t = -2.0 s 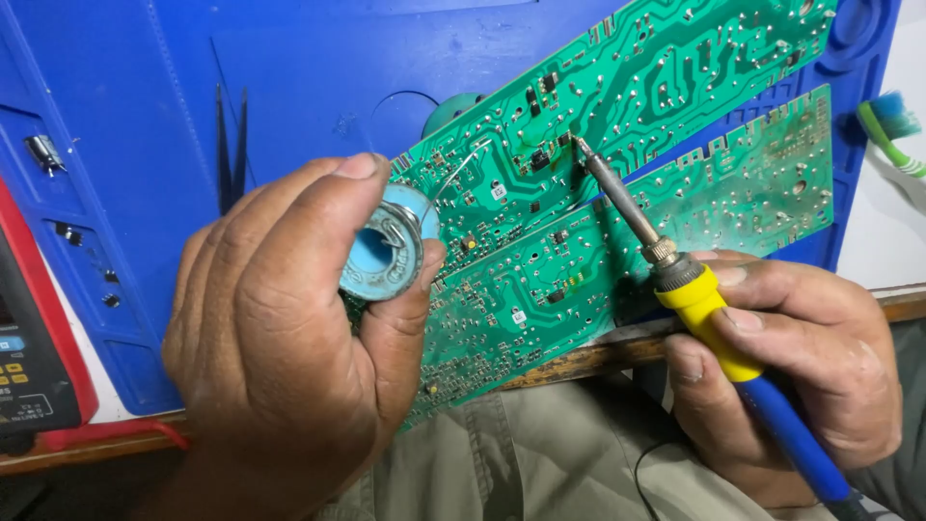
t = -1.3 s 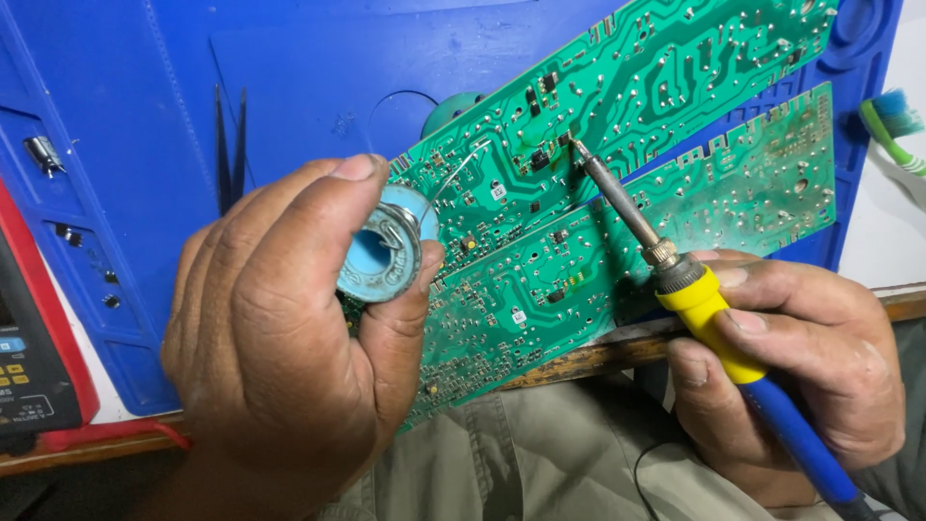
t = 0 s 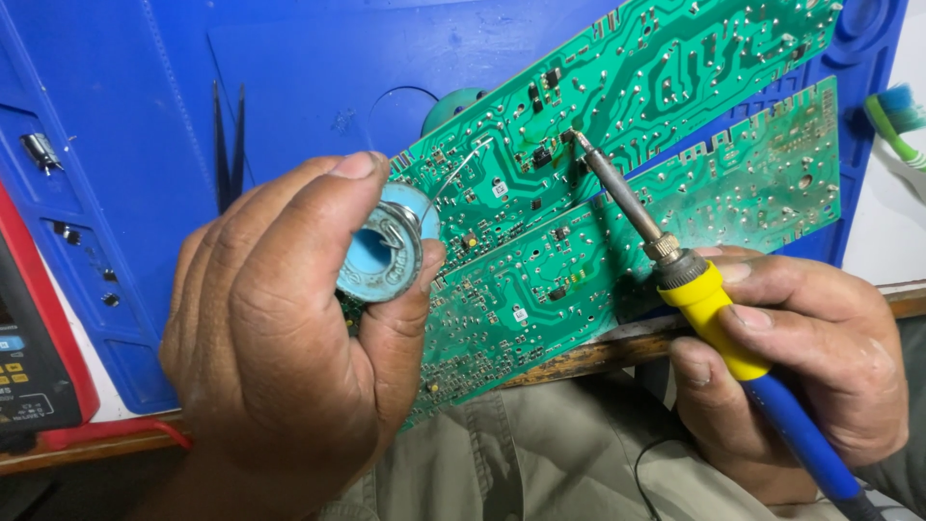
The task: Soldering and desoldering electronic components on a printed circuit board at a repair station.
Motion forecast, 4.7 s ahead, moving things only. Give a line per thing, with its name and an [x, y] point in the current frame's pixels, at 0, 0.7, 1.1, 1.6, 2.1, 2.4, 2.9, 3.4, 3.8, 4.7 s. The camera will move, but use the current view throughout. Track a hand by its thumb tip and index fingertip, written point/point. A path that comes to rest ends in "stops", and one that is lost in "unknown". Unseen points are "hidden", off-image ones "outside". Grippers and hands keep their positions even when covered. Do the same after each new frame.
yellow and blue soldering iron: [710, 313] [710, 312] [714, 310] [682, 334] [676, 331] [676, 331] [679, 332] stops
right hand: [694, 355]/[739, 317] [693, 355]/[738, 313] [693, 352]/[741, 314] [653, 354]/[708, 359] [648, 350]/[698, 358] [649, 350]/[698, 355] [652, 354]/[703, 353] [652, 362]/[708, 358] [651, 361]/[708, 354] [659, 361]/[712, 354]

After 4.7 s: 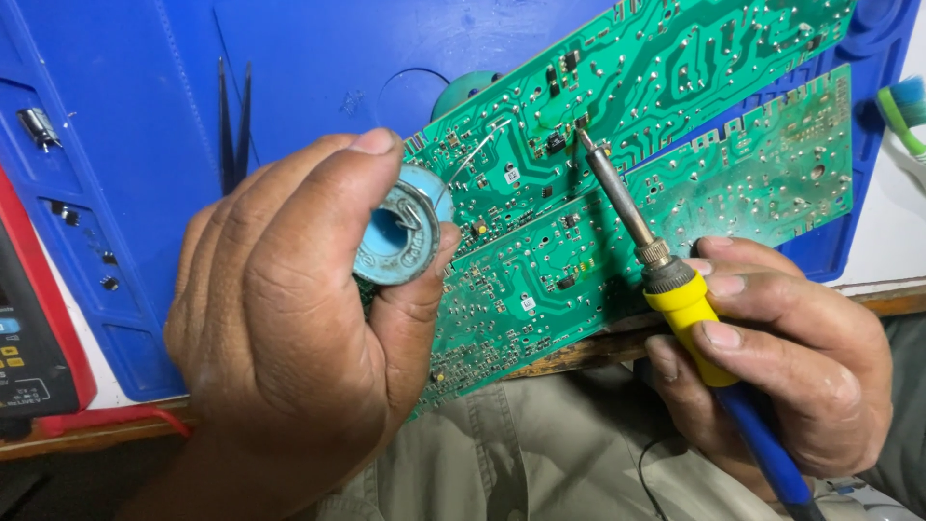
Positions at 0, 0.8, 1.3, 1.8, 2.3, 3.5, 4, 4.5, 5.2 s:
yellow and blue soldering iron: [694, 324] [695, 326] [691, 328] [723, 331] [761, 323] [838, 355] [748, 289] [738, 279] [742, 277]
light blue solder wire spool: [399, 227] [399, 225] [401, 224] [405, 219] [394, 211] [281, 33] stops
left hand: [439, 224]/[375, 158] [435, 220]/[372, 156] [440, 219]/[372, 156] [437, 212]/[379, 148] [430, 207]/[371, 137] [329, 109]/[219, 4] [454, 320]/[347, 225] [434, 296]/[345, 227] [433, 296]/[343, 230]
right hand: [667, 352]/[723, 343] [670, 355]/[729, 343] [662, 364]/[722, 347] [701, 361]/[755, 336] [784, 346]/[810, 315] outside/[866, 345] [733, 327]/[769, 283] [725, 311]/[765, 262] [732, 310]/[768, 260]

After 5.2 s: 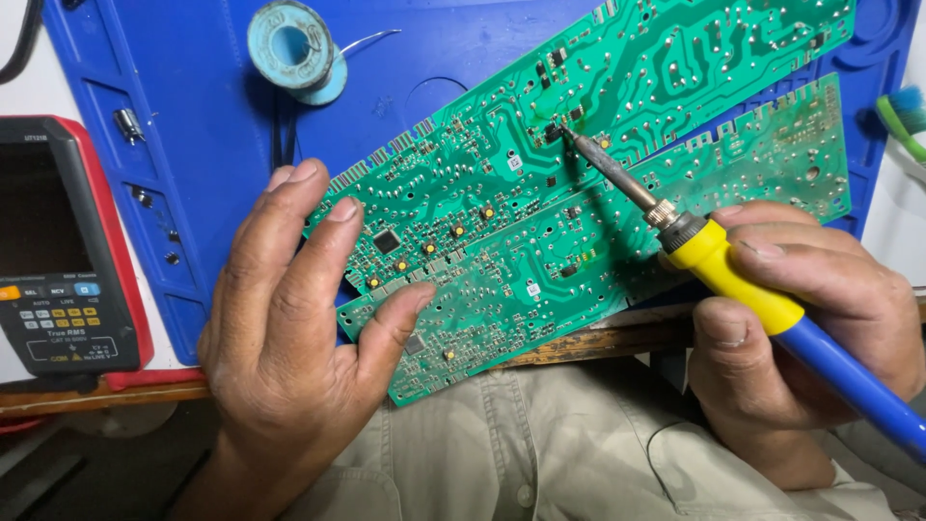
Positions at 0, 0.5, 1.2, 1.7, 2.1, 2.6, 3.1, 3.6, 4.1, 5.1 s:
yellow and blue soldering iron: [731, 275] [727, 275] [691, 304] [671, 307] [666, 311] [664, 311] [664, 312] [665, 311] [655, 295] [666, 299]
black tweezers: [284, 137] [284, 137] [284, 137] [284, 137] [284, 137] [284, 137] [284, 137] [284, 137] [284, 137] [141, 235]
left hand: [428, 281]/[347, 215] [428, 281]/[348, 215] [429, 280]/[350, 213] [430, 278]/[352, 214] [437, 277]/[357, 215] [433, 275]/[358, 217] [431, 276]/[357, 217] [430, 281]/[353, 216] [405, 299]/[322, 238] [95, 263]/[86, 268]
right hand: [722, 307]/[756, 258] [720, 313]/[754, 259] [681, 336]/[715, 291] [651, 343]/[685, 298] [641, 344]/[678, 304] [641, 340]/[675, 304] [643, 342]/[676, 306] [645, 342]/[676, 303] [643, 319]/[666, 285] [657, 325]/[680, 284]

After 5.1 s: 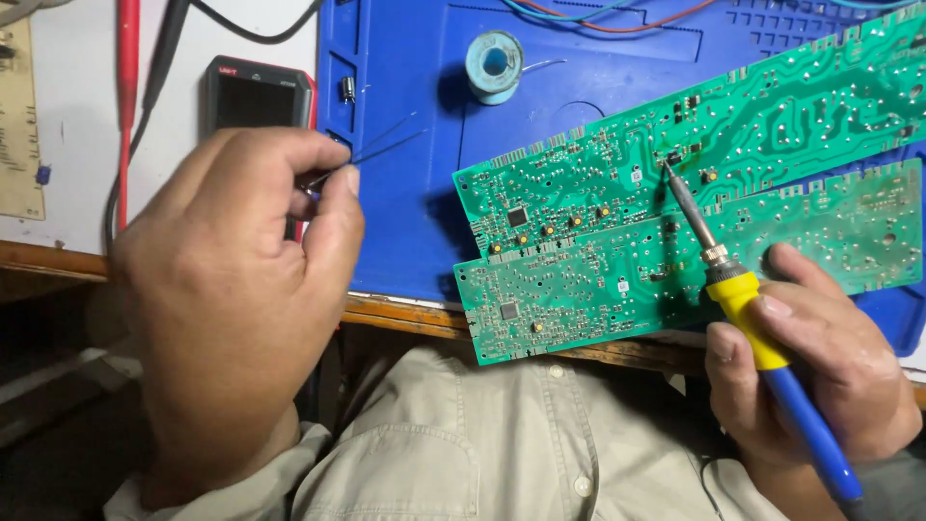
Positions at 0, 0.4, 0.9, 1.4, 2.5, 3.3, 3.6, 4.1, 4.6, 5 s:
yellow and blue soldering iron: [748, 317] [748, 319] [748, 318] [741, 321] [772, 313] [778, 311] [781, 310] [782, 313] [782, 315] [759, 327]
black tweezers: [359, 156] [428, 143] [635, 141] [614, 159] [617, 172] [628, 189] [627, 188] [618, 181] [615, 178] [620, 169]
left hand: [341, 162]/[342, 162] [468, 133]/[465, 126] [720, 138]/[723, 105] [690, 142]/[687, 112] [683, 156]/[681, 128] [692, 167]/[689, 145] [692, 167]/[691, 143] [680, 165]/[681, 139] [682, 162]/[680, 135] [683, 157]/[682, 128]
right hand: [731, 343]/[767, 300] [726, 341]/[765, 302] [717, 348]/[759, 306] [714, 354]/[764, 307] [747, 351]/[790, 296] [760, 350]/[794, 298] [763, 350]/[797, 296] [765, 351]/[802, 297] [763, 352]/[800, 299] [734, 366]/[772, 314]

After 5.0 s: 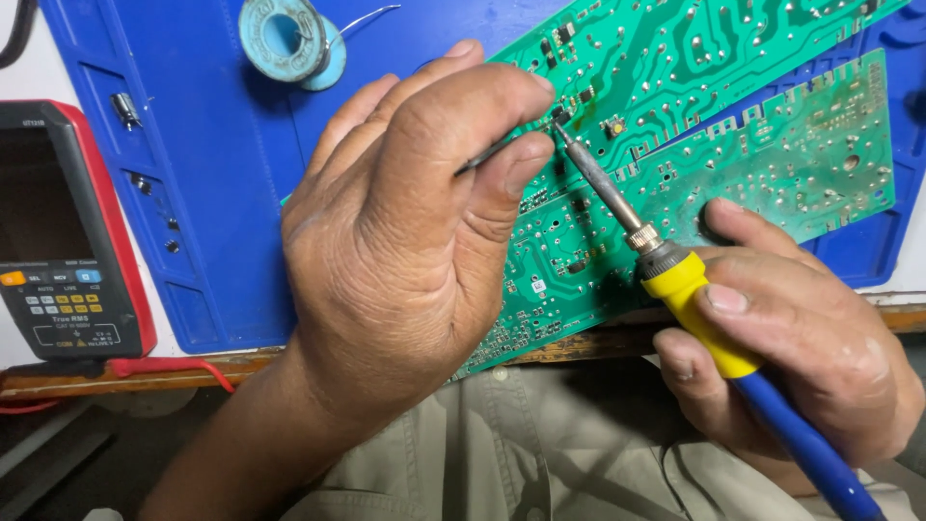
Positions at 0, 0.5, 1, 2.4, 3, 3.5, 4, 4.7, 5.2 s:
yellow and blue soldering iron: [697, 308] [681, 308] [676, 310] [705, 294] [713, 290] [703, 309] [684, 303] [684, 303] [713, 308]
black tweezers: [498, 146] [503, 144] [507, 143] [513, 150] [527, 163] [516, 157] [520, 151] [519, 148] [511, 150]
left hand: [522, 151]/[526, 98] [528, 146]/[532, 96] [533, 148]/[534, 95] [542, 149]/[544, 102] [551, 152]/[554, 117] [540, 153]/[545, 108] stops
right hand: [678, 354]/[706, 298] [655, 347]/[693, 301] [644, 355]/[694, 298] [685, 346]/[725, 277] [704, 340]/[734, 282] [697, 357]/[721, 293] [665, 349]/[696, 291] [667, 352]/[698, 292] [697, 356]/[732, 292]

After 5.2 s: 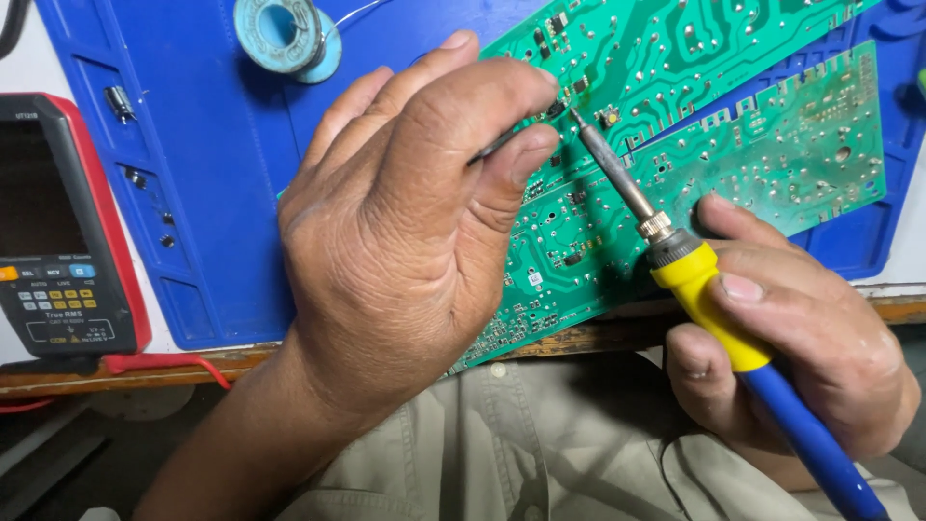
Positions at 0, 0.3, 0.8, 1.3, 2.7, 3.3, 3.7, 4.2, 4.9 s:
yellow and blue soldering iron: [706, 300] [699, 285] [709, 282] [705, 279] [697, 283] [703, 283] [705, 284] stops
black tweezers: [503, 139] [507, 145] [509, 145] [504, 147] [480, 144] [466, 139] [471, 137] [476, 134] [479, 134]
left hand: [532, 140]/[535, 95] [536, 143]/[538, 98] [538, 142]/[540, 97] [536, 142]/[539, 97] [505, 143]/[510, 91] [499, 139]/[505, 84] [501, 140]/[507, 87] [508, 138]/[513, 86] [508, 137]/[514, 86]
right hand: [691, 348]/[724, 283] [687, 338]/[716, 267] [702, 335]/[725, 271] [697, 336]/[717, 267] [686, 332]/[717, 264] [692, 331]/[718, 264] [695, 332]/[716, 266] [703, 328]/[738, 264] [701, 330]/[725, 261]

